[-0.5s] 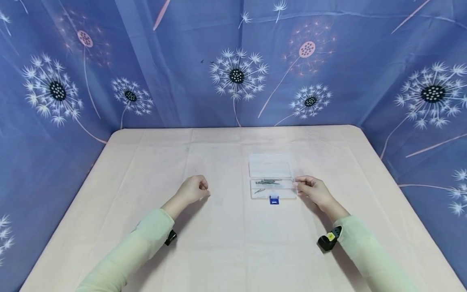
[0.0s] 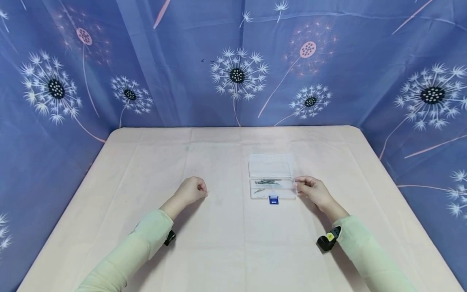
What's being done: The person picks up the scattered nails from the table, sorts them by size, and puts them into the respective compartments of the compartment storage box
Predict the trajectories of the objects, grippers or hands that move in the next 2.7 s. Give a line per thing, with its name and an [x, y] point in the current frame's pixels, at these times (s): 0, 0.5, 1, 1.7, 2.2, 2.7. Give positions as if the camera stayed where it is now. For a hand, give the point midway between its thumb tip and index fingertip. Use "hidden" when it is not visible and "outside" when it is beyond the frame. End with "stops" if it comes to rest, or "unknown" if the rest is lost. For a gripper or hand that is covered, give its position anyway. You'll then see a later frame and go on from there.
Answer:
thin metal nail: hidden [208, 194] [209, 193] [234, 183] [256, 184] [261, 184]
left hand: [208, 195] [208, 195] [210, 192] [233, 184] [253, 185] [259, 186]

